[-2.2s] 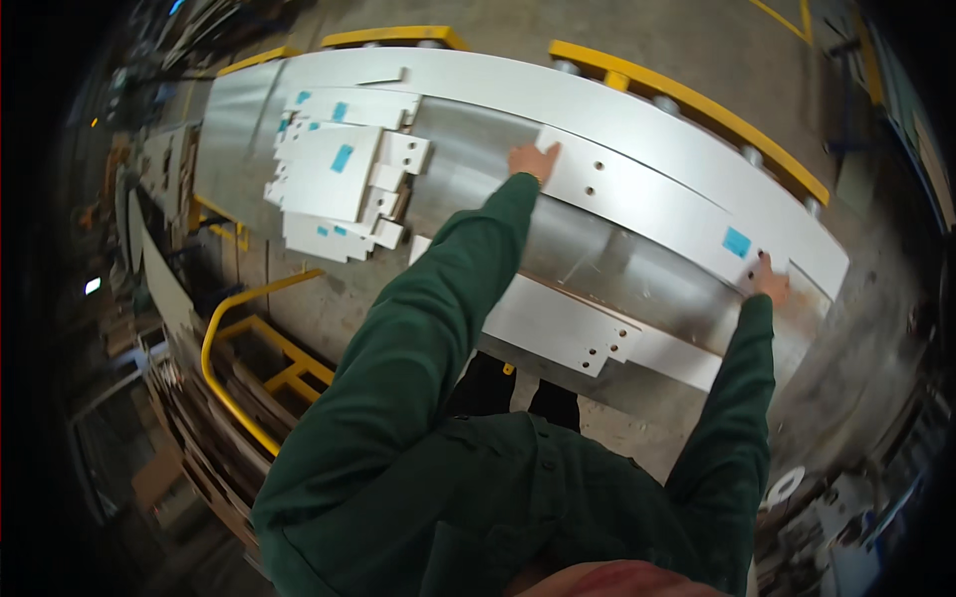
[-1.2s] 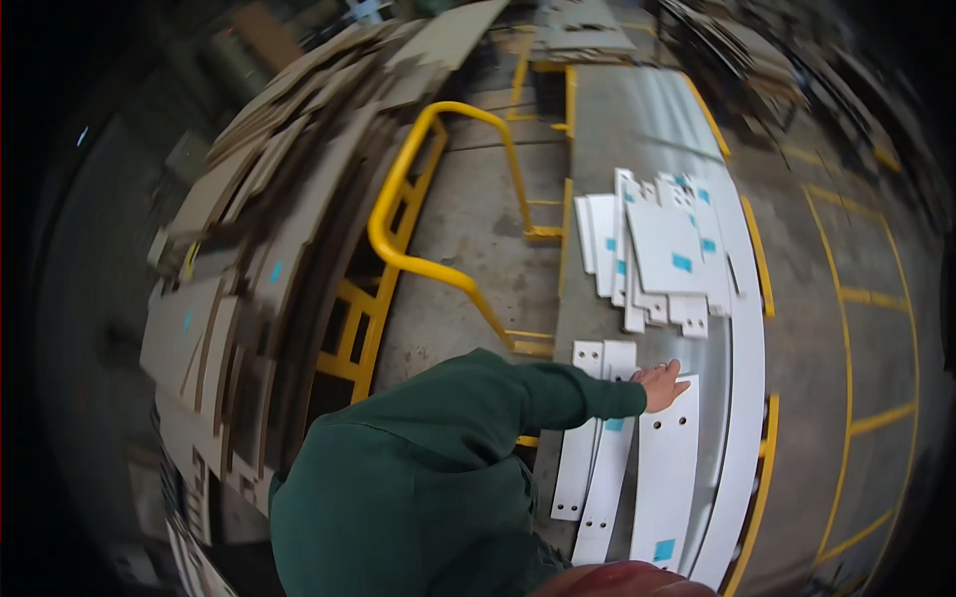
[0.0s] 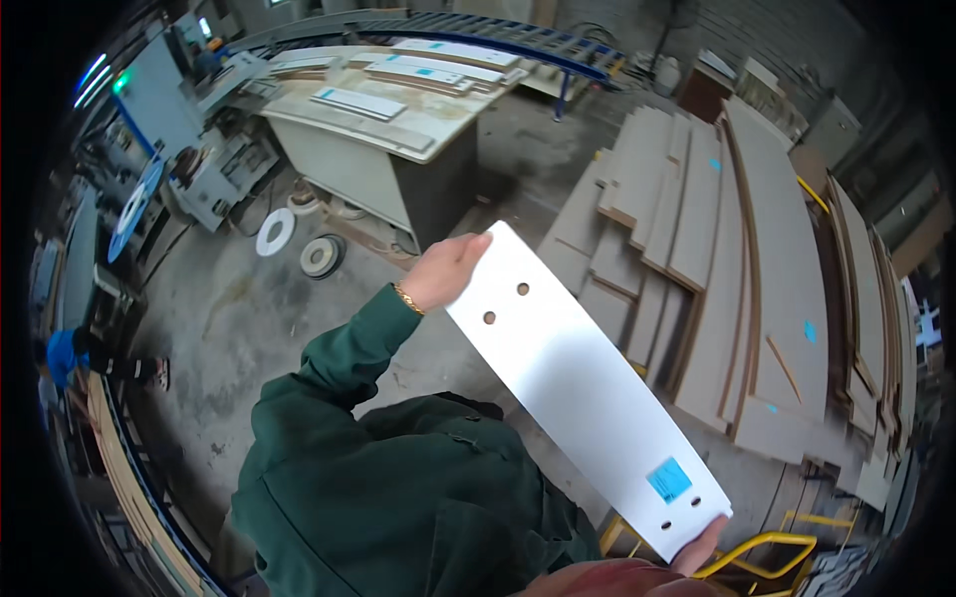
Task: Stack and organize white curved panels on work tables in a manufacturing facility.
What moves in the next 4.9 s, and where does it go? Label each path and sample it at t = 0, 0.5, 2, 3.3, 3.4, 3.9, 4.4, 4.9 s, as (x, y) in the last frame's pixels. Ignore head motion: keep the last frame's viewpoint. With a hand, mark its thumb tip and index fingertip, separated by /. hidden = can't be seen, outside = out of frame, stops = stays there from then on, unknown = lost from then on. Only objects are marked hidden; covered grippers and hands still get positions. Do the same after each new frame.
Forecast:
wide white panel with four holes and blue label: (586, 391) (378, 162) (442, 25) (435, 53) stops
left hand: (485, 237)/(486, 248) (324, 176)/(325, 194) (407, 44)/(405, 45) (512, 116)/(522, 121) (529, 221)/(540, 228) (572, 508)/(579, 512) (615, 551)/(616, 544) (641, 568)/(643, 559)
right hand: (727, 515)/(712, 497) (611, 249)/(595, 251) (525, 49)/(528, 60) (430, 310)/(439, 319) (428, 335)/(436, 344) (519, 516)/(518, 521) outside outside

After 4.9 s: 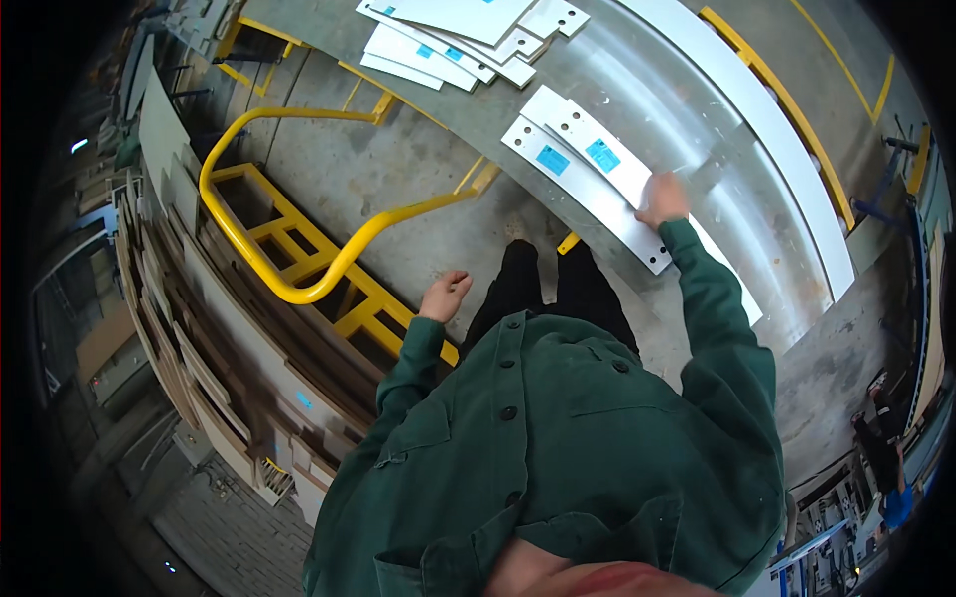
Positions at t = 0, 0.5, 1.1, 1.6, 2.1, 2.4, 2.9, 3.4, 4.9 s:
stack of long narrow white panels: (654, 199) (654, 199) (647, 189) (653, 203) (669, 215) (691, 228) (675, 310) (707, 486) outside
stack of short narrow white panels with holes: (620, 169) (584, 187) (595, 196) stops
left hand: (470, 280)/(465, 276) (479, 261)/(474, 257) (479, 273)/(475, 268) (540, 116)/(519, 95) (620, 155)/(621, 129) (595, 158)/(582, 180) (624, 147)/(654, 178) (786, 459)/(783, 443) outside/(664, 590)
right hand: (641, 211)/(657, 176) (585, 214)/(595, 189) (643, 206)/(667, 180) (749, 300)/(763, 319) (715, 294)/(733, 254) (740, 308)/(759, 264) (672, 415)/(723, 393) (627, 507)/(658, 528) outside

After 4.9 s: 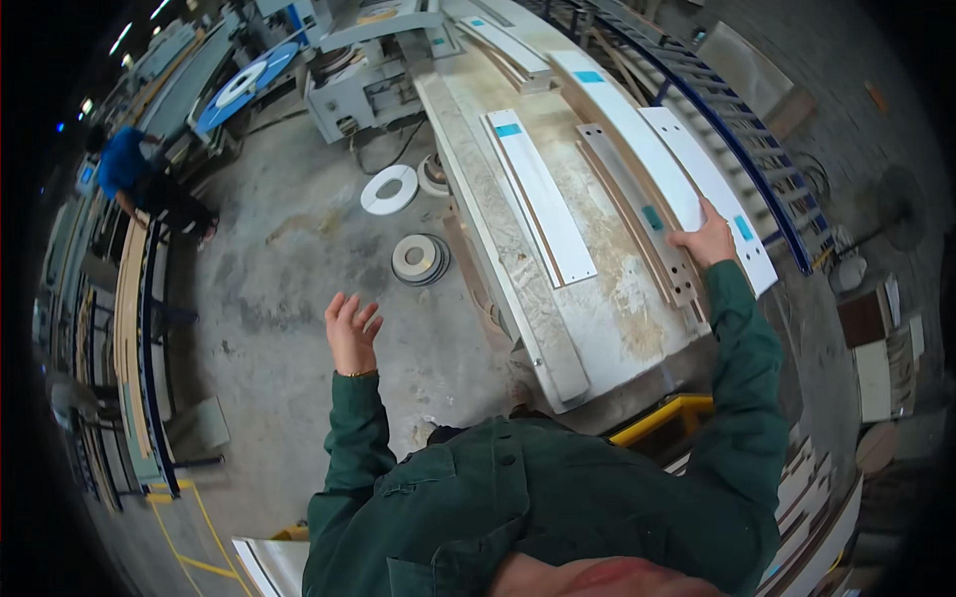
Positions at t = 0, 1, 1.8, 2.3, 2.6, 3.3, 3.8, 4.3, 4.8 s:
stack of long narrow white panels: (657, 161) (659, 167) (674, 180) stops
stack of short narrow white panels with holes: outside outside outside outside outside outside outside outside (366, 553)
left hand: (352, 301)/(342, 293) (327, 367)/(326, 364) (323, 436)/(324, 429) (322, 585)/(323, 580) outside outside outside outside outside
right hand: (676, 240)/(703, 200) (666, 209)/(691, 182) (666, 203)/(680, 189) (371, 462)/(352, 449) (327, 538)/(317, 535) outside outside outside (389, 575)/(384, 545)

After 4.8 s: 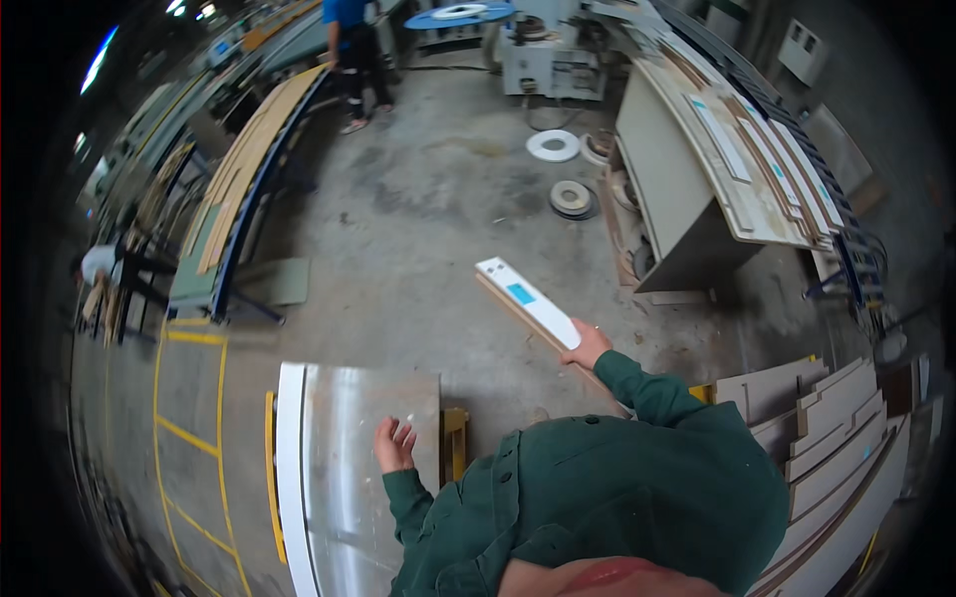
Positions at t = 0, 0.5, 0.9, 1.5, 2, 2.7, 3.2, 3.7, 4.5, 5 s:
stack of short narrow white panels with holes: (553, 325) (694, 193) (760, 156) (772, 159) (768, 142) hidden hidden hidden hidden hidden
left hand: (388, 421)/(390, 419) (467, 257)/(464, 262) (547, 129)/(544, 134) (589, 138)/(584, 143) (584, 153)/(579, 160) (485, 410)/(485, 411) (493, 543)/(496, 541) outside outside outside
right hand: (564, 363)/(570, 327) (689, 221)/(700, 207) (757, 178)/(774, 166) (772, 170)/(780, 162) (756, 148)/(765, 139) (496, 275)/(475, 267) (427, 373)/(417, 369) (342, 580)/(347, 576) outside (374, 590)/(365, 581)

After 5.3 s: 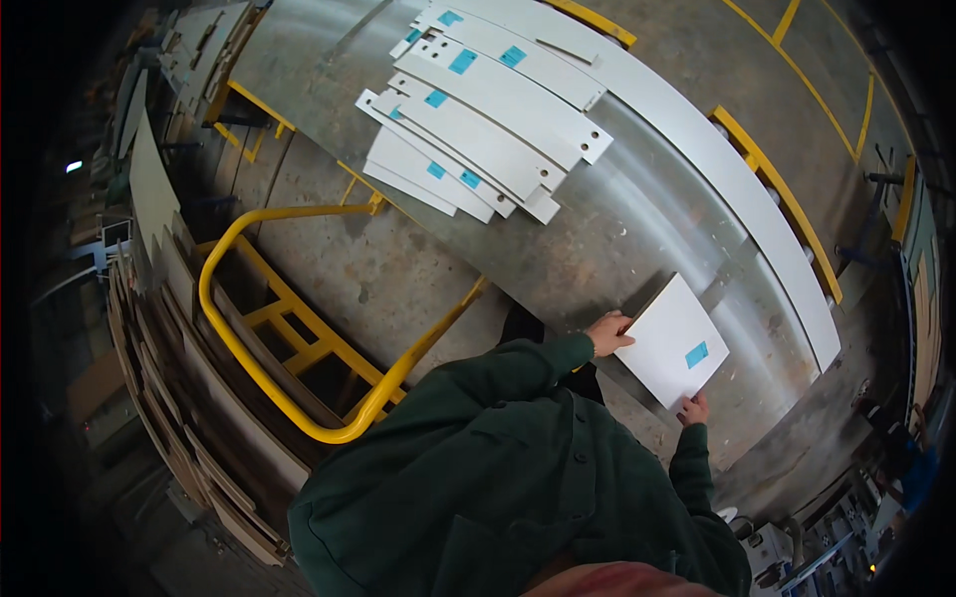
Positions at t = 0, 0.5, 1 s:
square white panel with blue label: (672, 342) (634, 349) (634, 349)
left hand: (631, 341)/(628, 330) (564, 286)/(560, 274) (470, 184)/(451, 180)
right hand: (684, 398)/(694, 385) (588, 174)/(601, 156) (540, 164)/(559, 142)

